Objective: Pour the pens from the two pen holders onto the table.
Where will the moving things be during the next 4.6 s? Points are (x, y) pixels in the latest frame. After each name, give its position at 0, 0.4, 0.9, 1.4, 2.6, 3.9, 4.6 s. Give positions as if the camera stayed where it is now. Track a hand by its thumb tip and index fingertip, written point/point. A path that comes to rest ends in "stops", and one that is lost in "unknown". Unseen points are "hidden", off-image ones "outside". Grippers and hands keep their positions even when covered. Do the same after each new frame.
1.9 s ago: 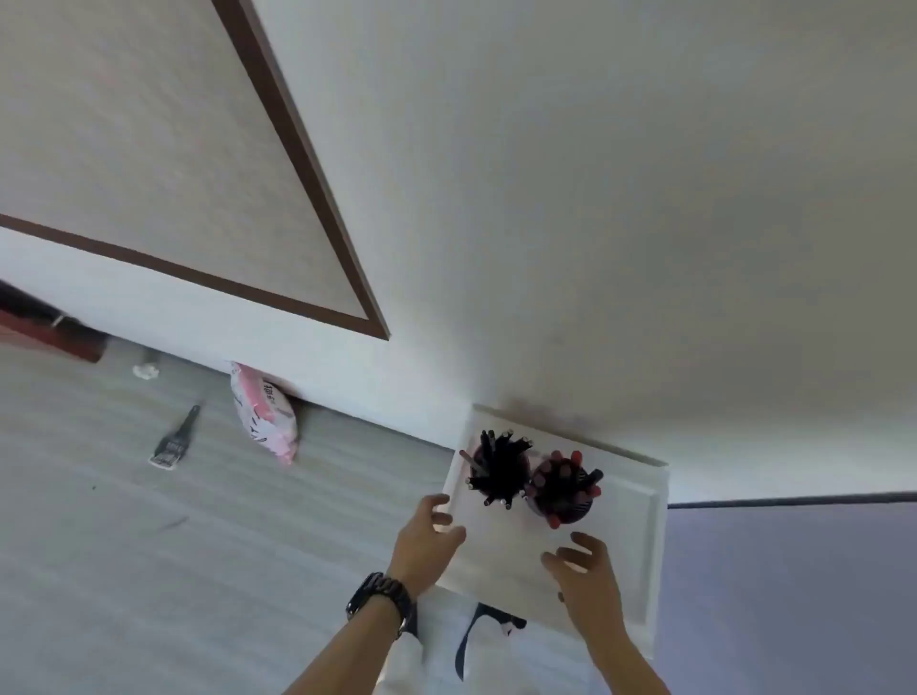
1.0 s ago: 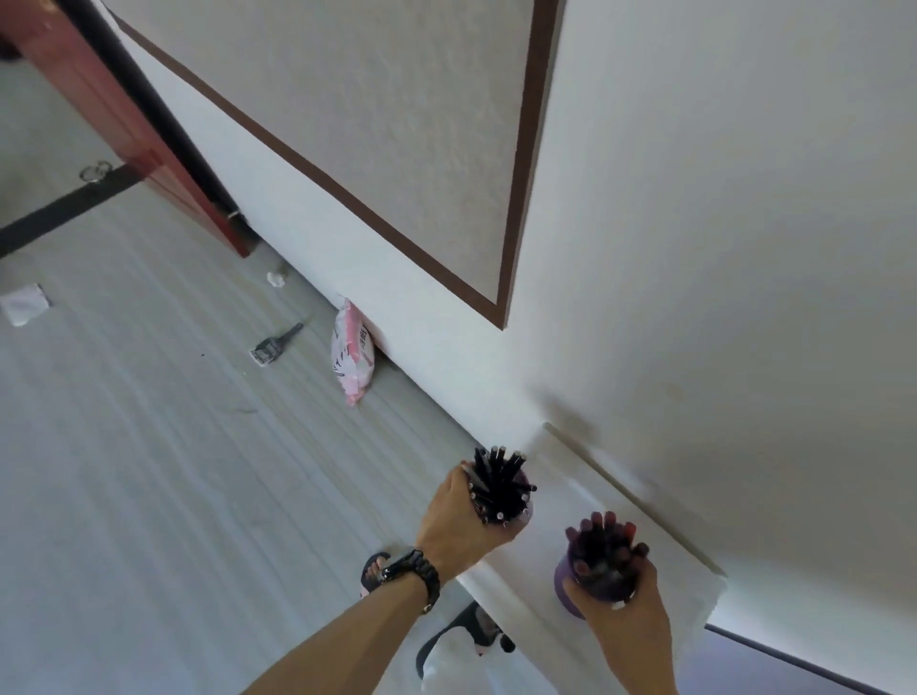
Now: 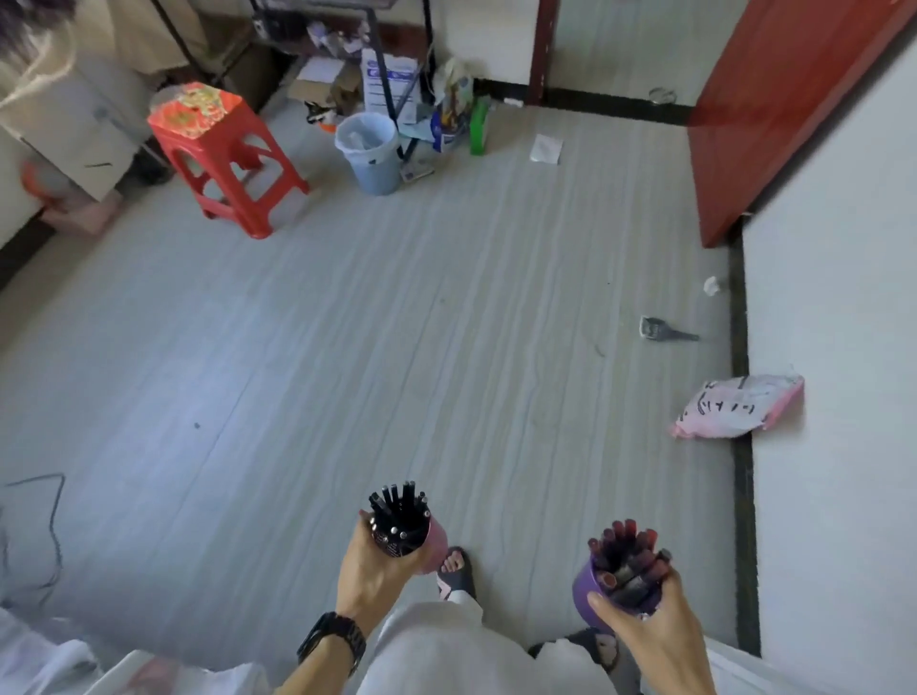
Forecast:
pink mesh pen holder: (415, 542) (314, 516) (293, 395) (262, 283) (224, 118) (186, 18) outside
purple mesh pen holder: (613, 588) (498, 479) (433, 322) (394, 253) (315, 84) outside outside
bunch of black pens: (398, 517) (286, 499) (261, 384) (236, 268) (199, 95) outside outside
bunch of red markers: (629, 560) (504, 448) (426, 297) (390, 228) (307, 59) outside outside
left hand: (441, 544)/(403, 514) (330, 515)/(289, 507) (303, 383)/(274, 400) (274, 269)/(252, 284) (233, 111)/(211, 113) (190, 9)/(176, 16) outside
right hand: (590, 611)/(641, 566) (471, 492)/(516, 459) (417, 335)/(440, 306) (374, 256)/(409, 241) (300, 85)/(323, 81) outside outside

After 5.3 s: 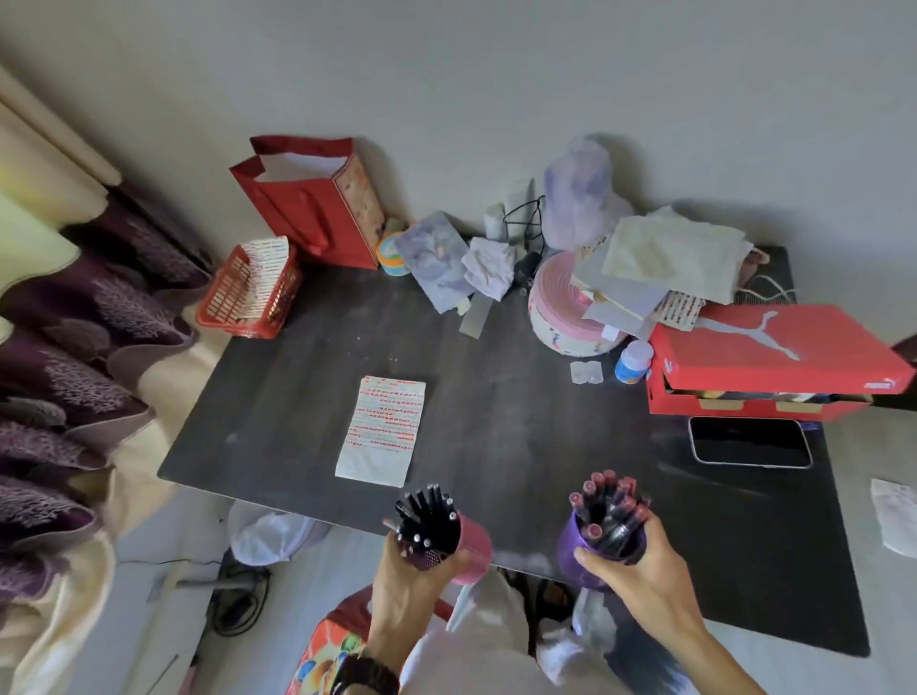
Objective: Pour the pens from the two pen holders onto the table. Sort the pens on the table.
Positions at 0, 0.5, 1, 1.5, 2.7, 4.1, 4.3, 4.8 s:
pink mesh pen holder: (456, 546) (455, 463) (449, 423) (443, 452) (561, 462) (574, 457) stops
purple mesh pen holder: (598, 546) (537, 489) (509, 440) (509, 470) (631, 500) hidden hidden (693, 463)
bunch of black pens: (427, 522) (458, 414) (461, 378) (459, 389) (452, 390) (452, 390) (452, 390) (451, 376)
bunch of red markers: (609, 512) (539, 438) (506, 387) (509, 378) (508, 394) stops
light blue pen: hidden (444, 419) (457, 383) (465, 356) stops
left hand: (471, 564)/(434, 532) (469, 433)/(447, 423) (465, 380)/(444, 388) (465, 403)/(440, 420) (581, 490)/(560, 430) (355, 403)/(358, 381) (364, 408)/(366, 387) (354, 436)/(364, 407)
right hand: (578, 561)/(608, 524) (506, 465)/(537, 442) (476, 378)/(509, 400) (469, 400)/(506, 426) (589, 494)/(655, 475) (416, 433)/(426, 414) (416, 412)/(431, 387) (424, 394)/(444, 378)

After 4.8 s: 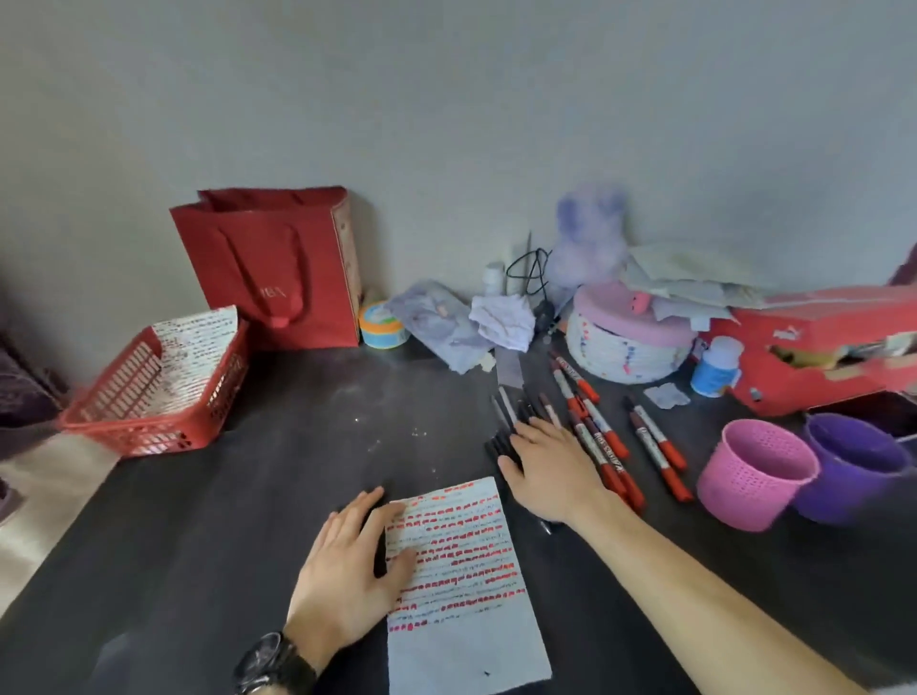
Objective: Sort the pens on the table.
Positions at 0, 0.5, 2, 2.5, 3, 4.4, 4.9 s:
bunch of black pens: (524, 424) (536, 460) (537, 439) (518, 416) (519, 416) (519, 427) (517, 406)
bunch of red markers: (613, 437) (603, 432) (579, 422) (591, 452) (590, 451) (592, 406) (600, 416)
left hand: (412, 548)/(406, 502) (559, 521)/(513, 426) (539, 491)/(513, 415) (599, 507)/(580, 445) (588, 537)/(563, 477) (632, 477)/(607, 408) (602, 459)/(577, 400)
right hand: (501, 453)/(510, 435) (585, 464)/(591, 431) (588, 400)/(593, 382) (564, 376)/(580, 360) (561, 384)/(570, 358) (623, 406)/(625, 395) (615, 415)/(621, 402)

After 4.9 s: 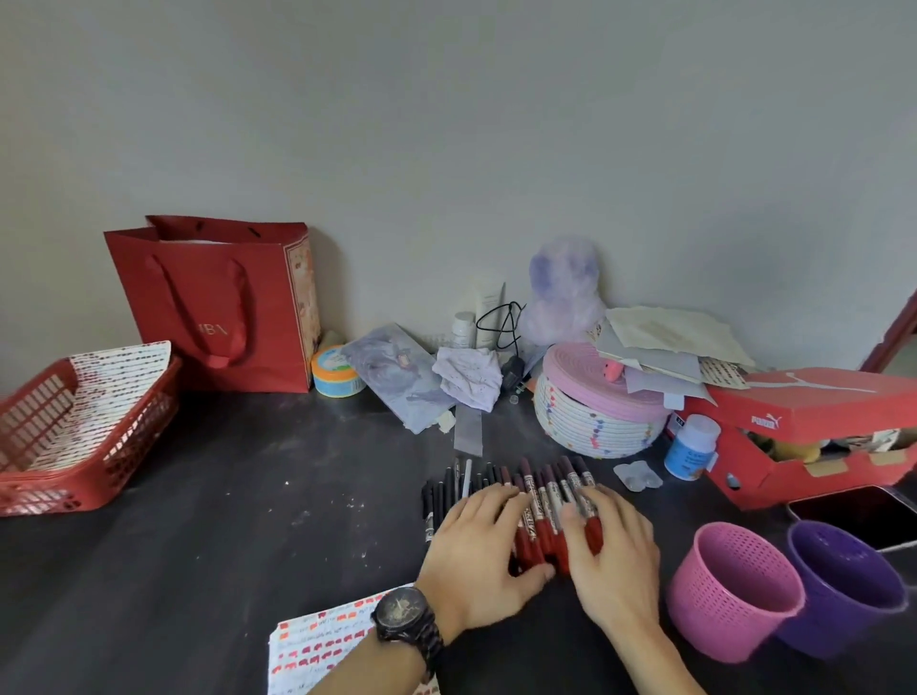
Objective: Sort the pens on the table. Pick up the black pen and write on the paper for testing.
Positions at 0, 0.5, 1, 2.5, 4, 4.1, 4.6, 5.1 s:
bunch of black pens: (457, 494) (470, 524) stops
black click pen: (427, 512) (427, 512) (415, 510) outside outside outside outside outside
left hand: (552, 563)/(531, 486) outside/(283, 646) outside/(281, 656) outside outside outside outside outside
right hand: (570, 508)/(580, 490) (545, 550)/(558, 517) (412, 527)/(436, 515) (566, 665)/outside outside outside outside outside

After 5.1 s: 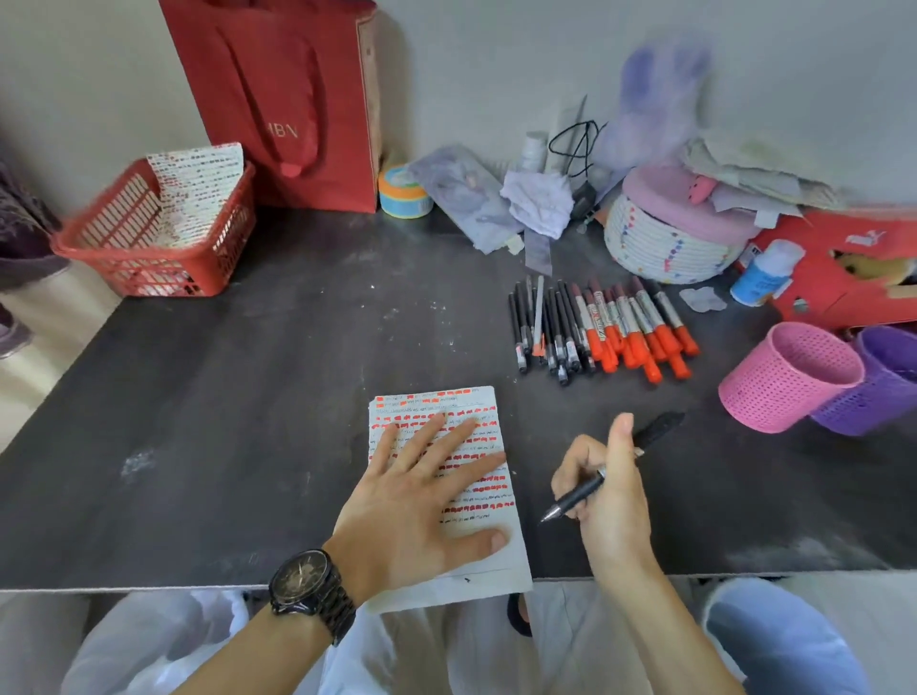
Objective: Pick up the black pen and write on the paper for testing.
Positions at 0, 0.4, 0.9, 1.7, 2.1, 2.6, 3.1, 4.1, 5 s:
black click pen: (609, 470) (684, 492) (804, 648) outside (752, 676) (724, 675) (762, 658) hidden hidden
left hand: (502, 532)/(501, 446) (502, 530)/(507, 447) (565, 458)/(568, 419) (848, 574)/(897, 531) (840, 570)/(888, 527) (835, 572)/(887, 529) (836, 572)/(886, 529) (734, 469)/(748, 464) (552, 334)/(532, 326)
right hand: (622, 415)/(568, 491) (732, 441)/(650, 489) (870, 576)/(804, 656) outside (747, 691)/outside outside outside (822, 617)/(827, 580) (601, 487)/(606, 469)

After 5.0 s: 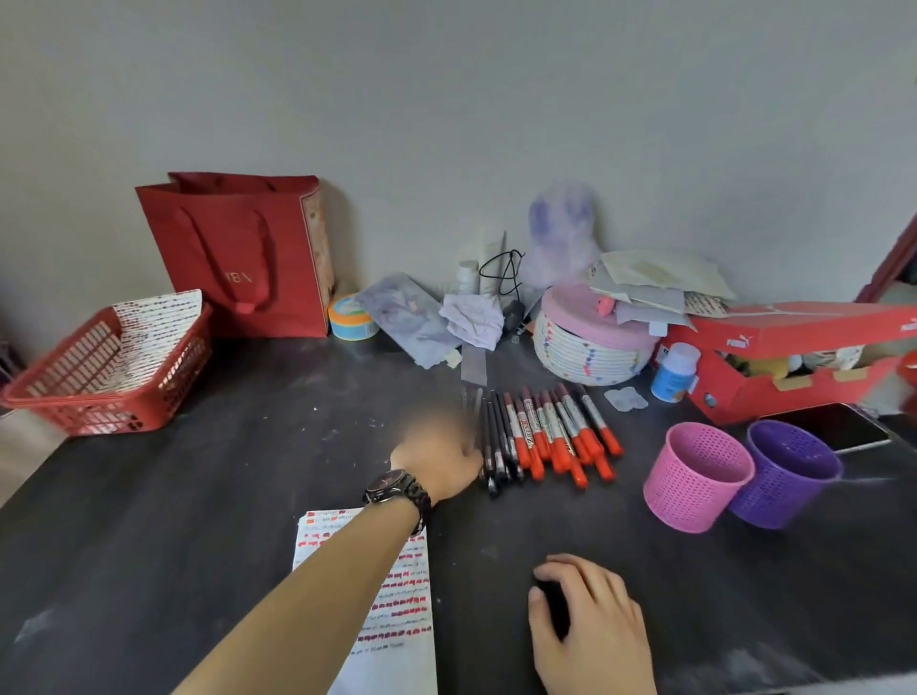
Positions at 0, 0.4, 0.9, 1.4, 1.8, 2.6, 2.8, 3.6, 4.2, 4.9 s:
light blue pen: (477, 411) (470, 424) (447, 400) (520, 639) (543, 567) (477, 590) (472, 592) (475, 588) (516, 575) (556, 568)
left hand: (477, 447)/(461, 440) (473, 447)/(452, 444) (445, 433)/(434, 448) (446, 658)/(448, 643) (310, 638)/(294, 651) (411, 668)/(371, 590) (412, 667)/(372, 590) (417, 676)/(375, 595) (341, 543)/(348, 569) (433, 538)/(443, 528)
right hand: (527, 611)/(529, 589) (514, 616)/(520, 593) (530, 604)/(532, 587) (468, 624)/(461, 659) (505, 547)/(496, 576) (421, 582)/(443, 621) (420, 585)/(438, 621) (422, 581)/(443, 622) (491, 548)/(482, 561) (547, 560)/(519, 560)

